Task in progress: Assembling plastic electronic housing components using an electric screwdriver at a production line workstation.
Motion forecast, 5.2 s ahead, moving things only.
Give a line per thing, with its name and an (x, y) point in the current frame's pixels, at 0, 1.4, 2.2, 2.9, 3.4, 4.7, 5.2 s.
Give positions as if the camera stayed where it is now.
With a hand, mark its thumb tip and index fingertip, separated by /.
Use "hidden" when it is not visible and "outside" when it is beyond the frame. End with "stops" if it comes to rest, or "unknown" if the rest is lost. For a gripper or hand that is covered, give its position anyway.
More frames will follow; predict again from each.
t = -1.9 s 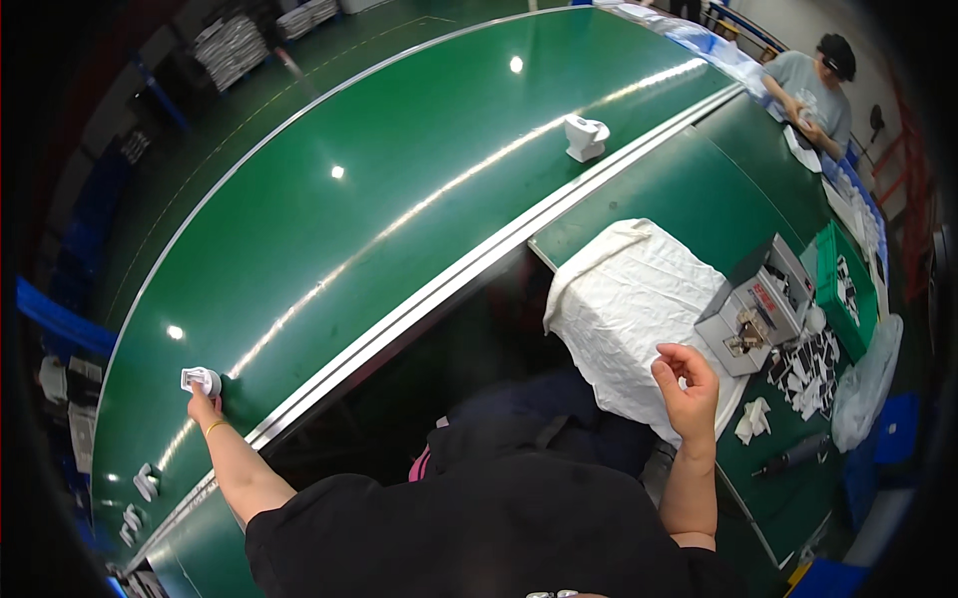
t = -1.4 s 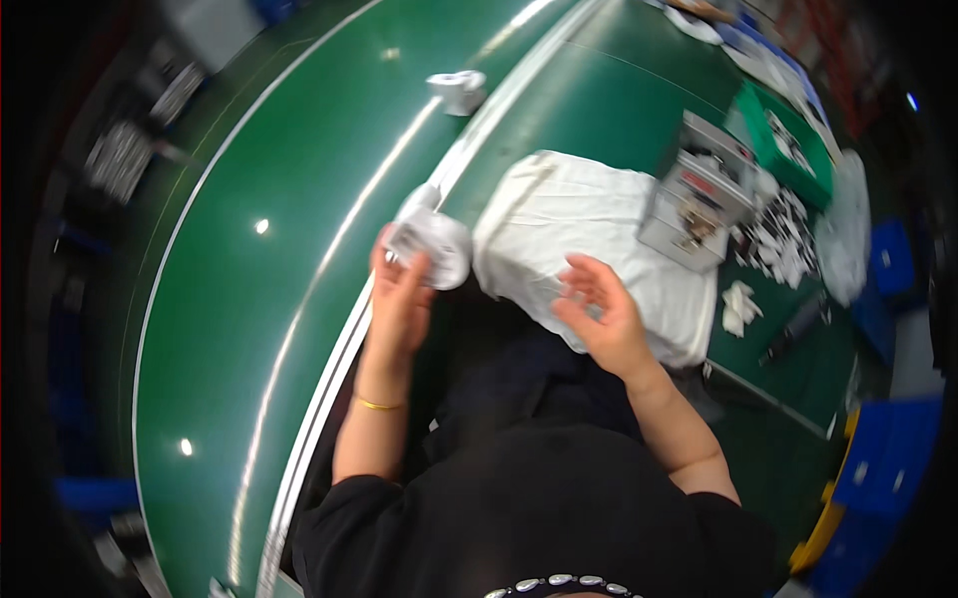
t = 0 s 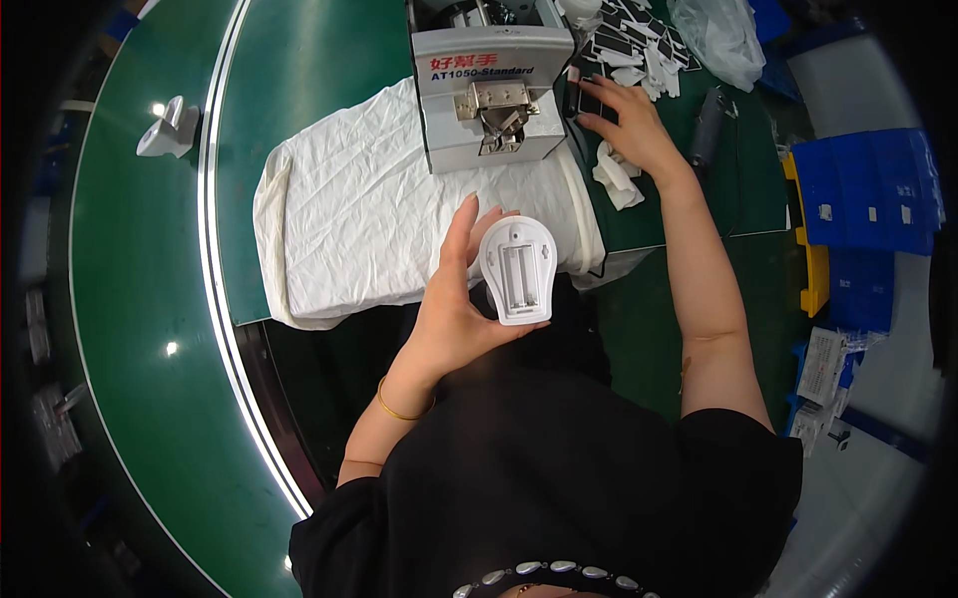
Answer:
white plastic housing: (518, 269) (519, 260) (515, 265) (535, 280) (526, 255) (530, 255) (534, 257)
white battery cover: hidden (604, 87) (517, 278) (536, 295) (529, 268) (534, 270) (538, 273)
dark electric screwdriver: (708, 127) (708, 127) (708, 127) (708, 127) (710, 140) (622, 31) (676, 211)
left hand: (542, 320)/(473, 194) (535, 302)/(487, 199) (531, 304)/(490, 206) (546, 315)/(489, 210) (535, 297)/(506, 212) (541, 302)/(547, 241) (540, 301)/(543, 241)
right hand: (585, 119)/(584, 84) (609, 100)/(602, 81) (527, 258)/(513, 208) (547, 267)/(541, 201) (690, 126)/(716, 128) (585, 36)/outside (615, 190)/(647, 77)

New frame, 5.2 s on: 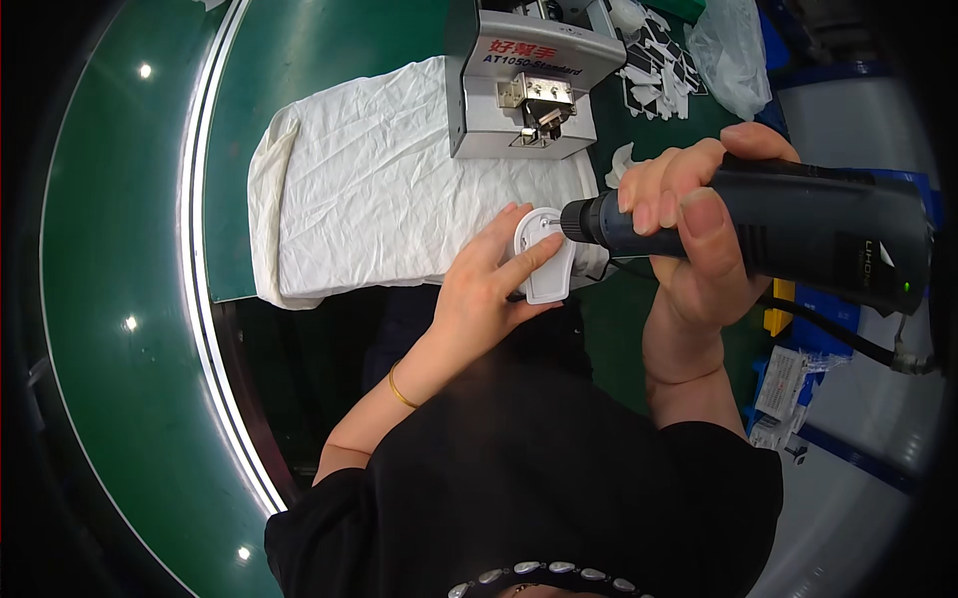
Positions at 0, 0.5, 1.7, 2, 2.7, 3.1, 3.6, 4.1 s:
white plastic housing: (545, 256) (545, 255) (540, 251) (536, 253) (538, 249) (539, 251) (538, 251) (566, 263)
white battery cover: (548, 272) (548, 271) (541, 269) (540, 269) (540, 266) (541, 268) (541, 269) (568, 278)
dark electric screwdriver: (741, 224) (729, 228) (714, 157) (703, 167) (711, 212) stops
small white wiping cloth: (620, 164) (620, 164) (620, 164) (620, 164) (652, 151) (621, 141) (616, 142) (620, 237)
left hand: (544, 300)/(559, 240) (545, 302)/(558, 239) (539, 295)/(555, 236) (542, 292)/(556, 238) (542, 289)/(553, 236) (542, 291)/(556, 237) (543, 292)/(554, 234) (567, 302)/(586, 220)
right hand: (686, 198)/(722, 107) (679, 204)/(714, 115) (700, 124)/(703, 128) (692, 137)/(703, 136) (658, 141)/(647, 121) (650, 129)/(650, 107) (642, 151)/(645, 146) (626, 222)/(622, 221)

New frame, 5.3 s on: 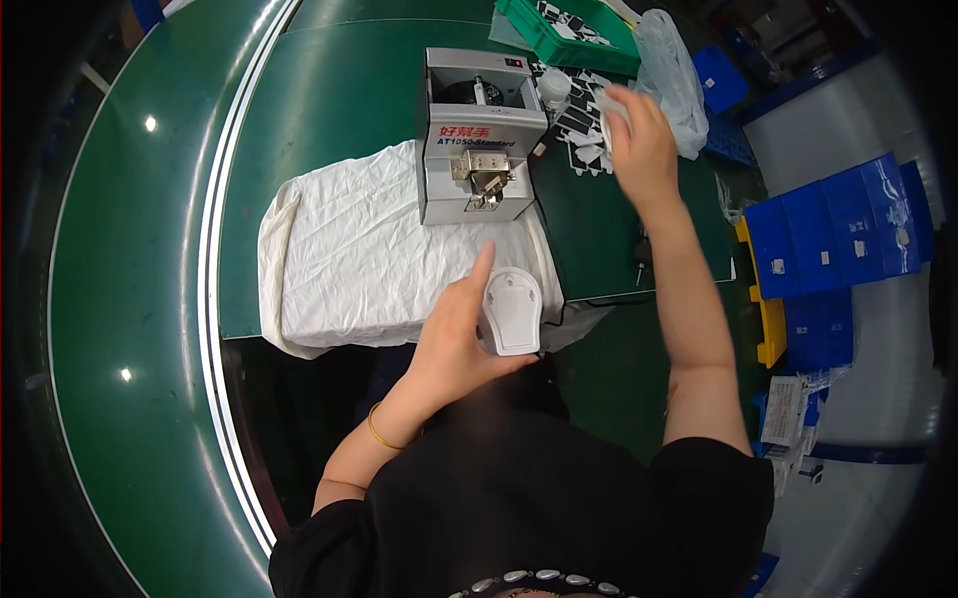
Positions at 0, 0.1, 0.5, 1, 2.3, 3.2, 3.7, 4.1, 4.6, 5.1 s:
white plastic housing: (512, 311) (505, 309) (481, 303) (481, 298) (478, 299) (477, 296) (479, 297) (444, 294) (369, 322) (155, 236)
white battery cover: (513, 321) (508, 320) (490, 316) (491, 310) (489, 306) (488, 311) (488, 311) (447, 300) hidden hidden
small white wiping cloth: (609, 114) (593, 81) (570, 85) (577, 92) (504, 338) (497, 260) (502, 259) (577, 222) stops
left hand: (525, 359)/(489, 244) (518, 352)/(482, 248) (500, 340)/(460, 261) (506, 338)/(449, 250) (498, 330)/(443, 248) (499, 334)/(446, 251) (498, 339)/(441, 251) (489, 339)/(400, 243) (367, 327)/(361, 284) (189, 232)/(166, 245)
right hand: (610, 116)/(605, 98) (593, 88)/(592, 74) (580, 98)/(563, 78) (582, 92)/(573, 87) (524, 348)/(496, 337) (516, 271)/(483, 261) (524, 264)/(491, 257) (543, 295)/(544, 244) (414, 335)/(406, 272) (405, 330)/(390, 299)

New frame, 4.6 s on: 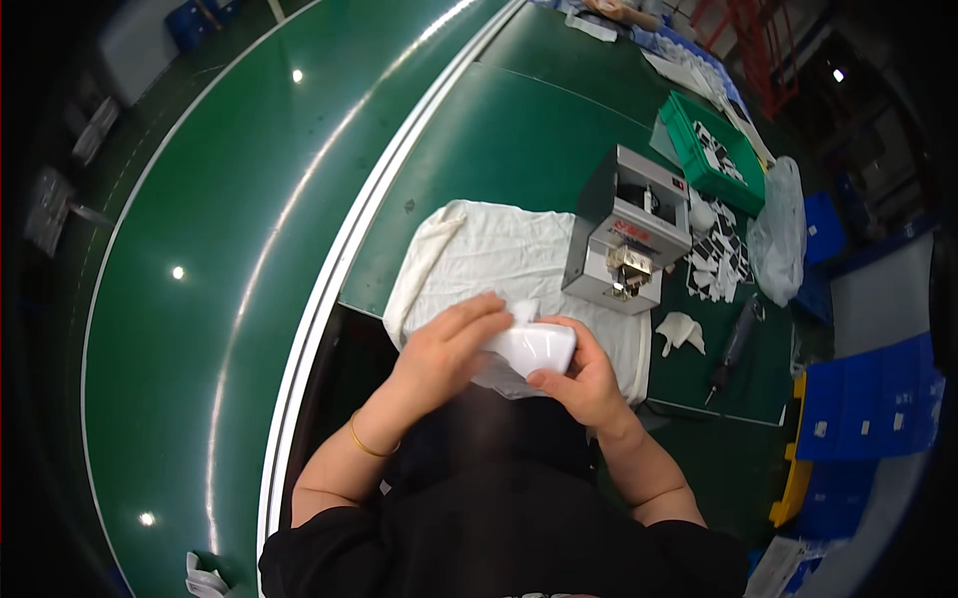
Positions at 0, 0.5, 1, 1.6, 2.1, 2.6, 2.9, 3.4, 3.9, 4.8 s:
white plastic housing: (527, 347) (312, 177) (326, 147) stops
white plastic housing: (205, 577) (205, 577) (254, 528) (414, 368) (583, 410) (564, 393) (569, 400) (568, 399) (566, 398) (567, 414)
white battery cover: hidden hidden hidden hidden hidden (700, 258) (715, 262) (584, 395) (578, 404) (571, 434)
left hand: (484, 353)/(505, 315) (334, 193)/(304, 191) (175, 509)/(149, 530) (359, 350)/(375, 318) (586, 450)/(621, 358) (586, 441)/(569, 332) (584, 436)/(581, 343) (583, 423)/(570, 332) (579, 426)/(569, 339) (571, 435)/(554, 349)
right hand: (530, 375)/(541, 321) (511, 369)/(509, 338) (502, 389)/(493, 365) (443, 446)/(452, 389) (636, 357)/(622, 350) (679, 256)/(708, 251) (719, 262)/(725, 257) (588, 397)/(591, 373) (583, 399)/(584, 371) (581, 418)/(608, 360)

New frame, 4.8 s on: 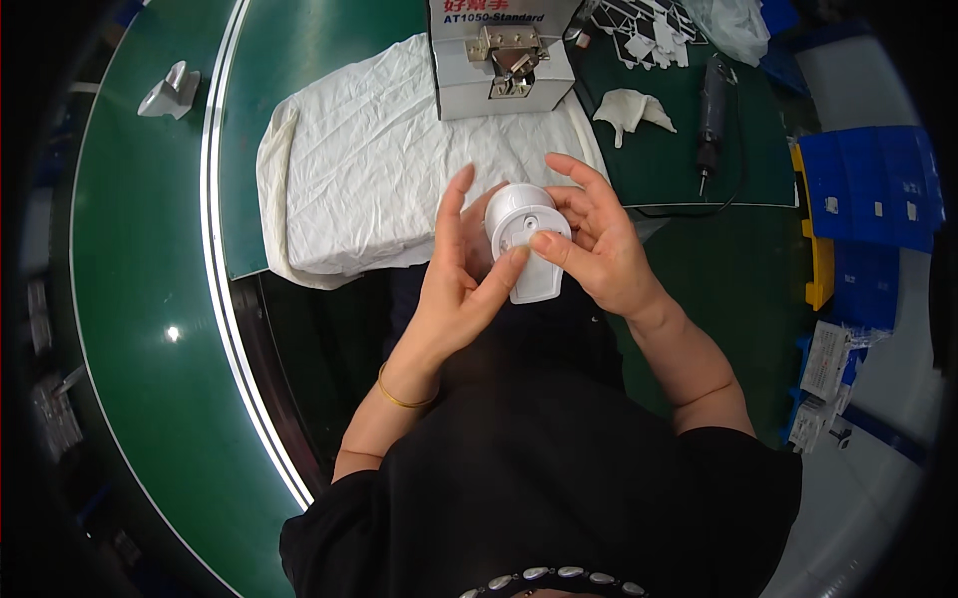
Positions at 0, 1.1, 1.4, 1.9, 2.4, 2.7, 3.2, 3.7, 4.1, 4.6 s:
white plastic housing: (528, 242) (522, 208) (519, 208) (519, 208) (522, 207) (524, 207) (521, 205) (519, 203) (516, 199) (352, 145)
white battery cover: (534, 266) (529, 227) (527, 227) (528, 226) (531, 226) (531, 226) (528, 226) (525, 226) hidden hidden
dark electric screwdriver: (713, 117) (713, 36) outside outside (627, 81) (619, 89) (619, 91) (717, 100) (691, 108) (705, 85)
left hand: (532, 267)/(472, 172) (532, 256)/(537, 192) stops
right hand: (536, 242)/(548, 160) (728, 16)/outside outside outside (547, 95)/outside (548, 98)/(593, 6) (530, 105)/(568, 25) (696, 63)/(710, 72) (686, 86)/(692, 89) (675, 91)/(697, 77)

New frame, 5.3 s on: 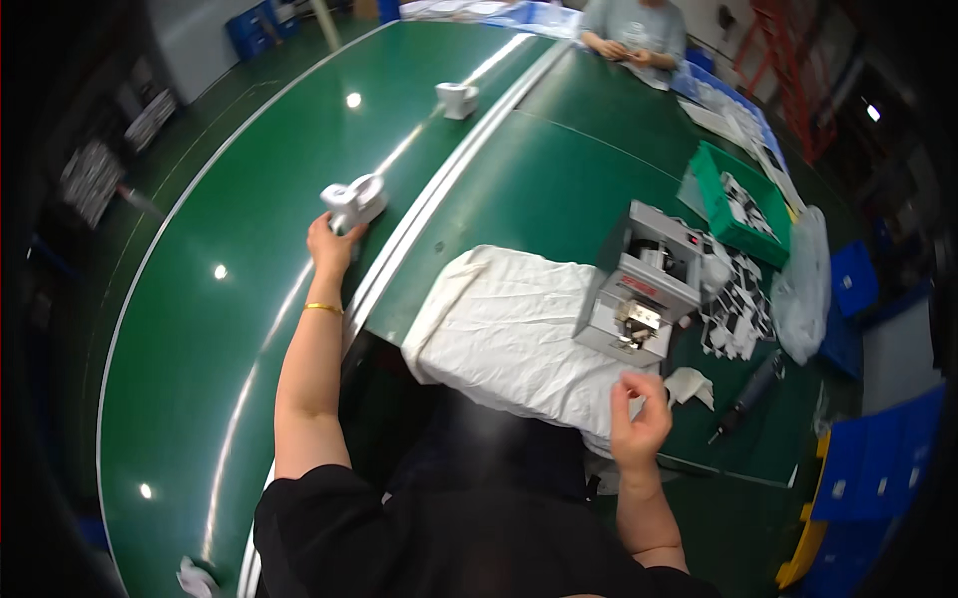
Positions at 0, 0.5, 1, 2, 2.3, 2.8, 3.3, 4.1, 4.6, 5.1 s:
white plastic housing: (353, 203) (400, 158) stops
white plastic housing: (198, 577) (198, 577) (196, 426) (598, 422) (591, 415) (586, 479) (573, 431) (574, 466) (563, 480) (564, 481)
white battery cover: hidden hidden hidden hidden hidden (714, 343) (722, 366) (633, 419) (594, 422) (597, 424)
left hand: (361, 227)/(329, 214) (172, 459)/(151, 466) (190, 418)/(185, 413) (606, 469)/(620, 357) (603, 463)/(608, 344) (598, 507)/(617, 345) (584, 471)/(582, 353) (574, 490)/(602, 379) (560, 493)/(609, 392) (562, 494)/(618, 392)
right hand: (621, 384)/(628, 374) (517, 408)/(514, 396) (484, 423)/(482, 410) (730, 308)/(748, 296) (700, 330)/(715, 306) (701, 352)/(722, 331) (717, 367)/(732, 362) (628, 436)/(618, 416) (606, 443)/(605, 428) (596, 446)/(596, 436)

